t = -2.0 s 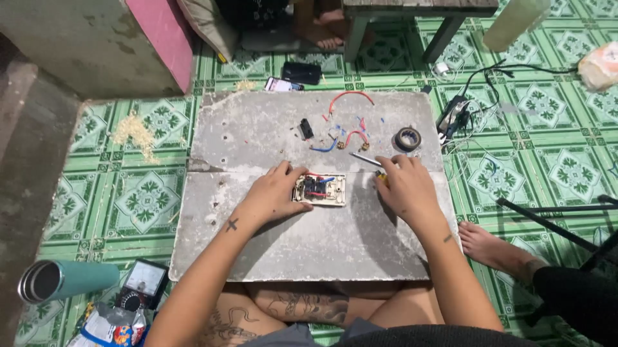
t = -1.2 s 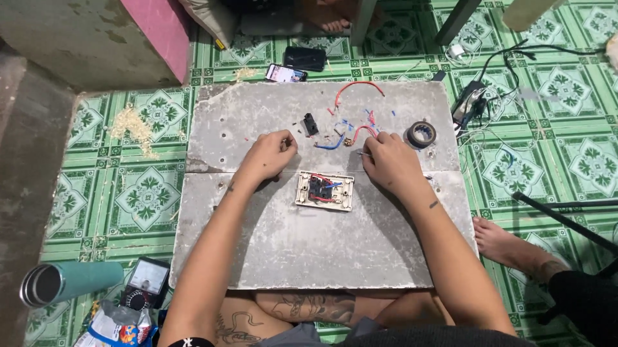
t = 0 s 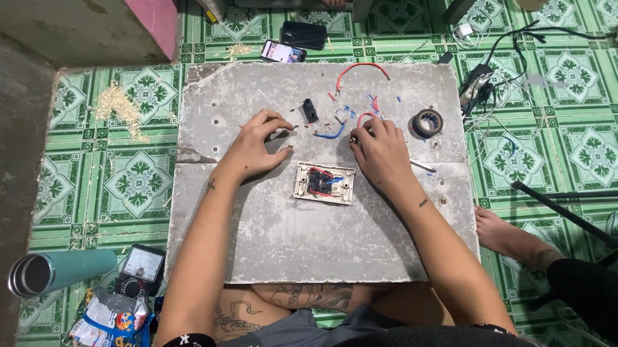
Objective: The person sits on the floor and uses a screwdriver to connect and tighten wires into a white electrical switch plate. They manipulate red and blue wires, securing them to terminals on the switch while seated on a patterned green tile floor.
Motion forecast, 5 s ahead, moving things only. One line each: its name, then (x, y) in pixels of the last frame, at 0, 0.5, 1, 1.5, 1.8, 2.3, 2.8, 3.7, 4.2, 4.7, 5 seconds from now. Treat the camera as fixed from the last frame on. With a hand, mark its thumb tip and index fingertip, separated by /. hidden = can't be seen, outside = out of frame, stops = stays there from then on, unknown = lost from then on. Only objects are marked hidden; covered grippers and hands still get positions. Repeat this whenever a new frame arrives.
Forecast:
left hand: (286, 151)/(290, 129) (291, 142)/(292, 138) (290, 138)/(291, 137) (298, 140)/(299, 137) (297, 140)/(298, 137) (298, 140)/(300, 134) (302, 172)/(314, 159) (307, 177)/(319, 150) (300, 137)/(301, 133) (331, 169)/(325, 164) (327, 165)/(327, 163)
right hand: (355, 144)/(356, 135) (353, 144)/(351, 133) (353, 146)/(349, 133) (350, 148)/(348, 143) (353, 144)/(347, 138) (354, 142)/(353, 137) (341, 169)/(337, 164) (330, 177)/(328, 170) (331, 168)/(334, 161) (330, 161)/(337, 158) (331, 161)/(335, 156)

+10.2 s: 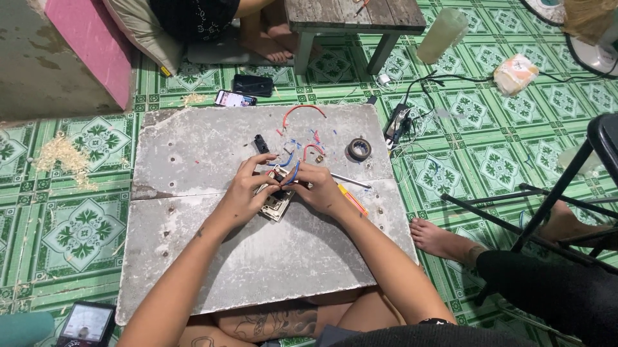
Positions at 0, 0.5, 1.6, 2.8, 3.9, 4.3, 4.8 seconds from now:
left hand: (279, 187)/(278, 187) (278, 188)/(280, 189) (280, 186)/(279, 184) (279, 185)/(280, 185) (279, 182)/(277, 182) (280, 183)/(279, 183) (283, 187)/(283, 166)

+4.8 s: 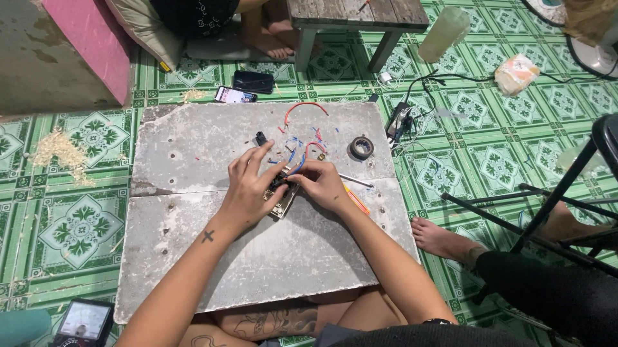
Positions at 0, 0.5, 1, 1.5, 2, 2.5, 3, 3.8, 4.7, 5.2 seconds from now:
thin silver screwdriver: (345, 177) (345, 177) (345, 177) (345, 177) (345, 177) (345, 177) (345, 177) (331, 173) (342, 165) (331, 207)
left hand: (285, 185)/(285, 164) (282, 198)/(289, 167) (282, 197)/(287, 179) (282, 196)/(285, 182) (285, 195)/(284, 183) (287, 195)/(283, 182) (283, 195)/(284, 181) (285, 199)/(286, 180) (285, 204)/(279, 180) (285, 211)/(288, 185)
right hand: (288, 177)/(286, 174) (293, 176)/(293, 172) (293, 179)/(291, 176) (289, 183)/(289, 182) (288, 182)/(287, 181) (289, 183)/(288, 182) (288, 181)/(288, 179) (325, 169)/(321, 165) (346, 175)/(344, 165) (336, 213)/(329, 207)

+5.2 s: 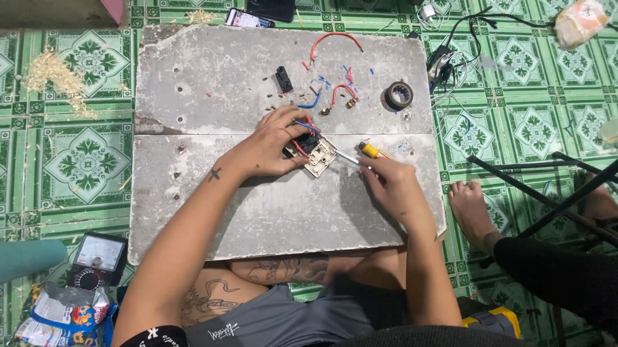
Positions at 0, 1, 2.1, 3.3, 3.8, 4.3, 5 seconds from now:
white switch plate with red and blue wires: (309, 150) (326, 159) (322, 159) stops
left hand: (307, 163)/(312, 134) (322, 171)/(329, 143) (322, 171)/(330, 145) (321, 169)/(326, 142) stops
right hand: (364, 170)/(357, 163) (360, 170)/(352, 162) (364, 164)/(358, 160) (357, 157)/(355, 153) (356, 157)/(354, 153) (356, 159)/(355, 153) (359, 165)/(354, 158)

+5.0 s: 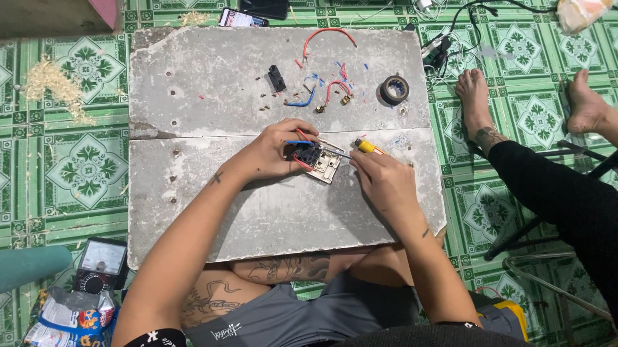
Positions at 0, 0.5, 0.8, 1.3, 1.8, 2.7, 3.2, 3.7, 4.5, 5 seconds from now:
thin silver screwdriver: (349, 157) (348, 158) (349, 159) (346, 159) (346, 159) (346, 160) (346, 161) (347, 160) (361, 133) (338, 126)
left hand: (316, 170)/(319, 141) (313, 170)/(314, 143) (314, 172)/(315, 145) (315, 173)/(317, 147) (314, 171)/(319, 144) (313, 171)/(318, 144) (313, 171)/(319, 145) (313, 172)/(319, 145) (309, 176)/(317, 147) (307, 179)/(316, 148)
right hand: (355, 162)/(350, 156) (355, 163)/(351, 156) (354, 164)/(350, 157) (350, 164)/(347, 158) (350, 165)/(346, 159) (357, 167)/(348, 160) (355, 169)/(346, 162) (357, 166)/(348, 161) (369, 139)/(365, 136) (333, 152)/(329, 150)

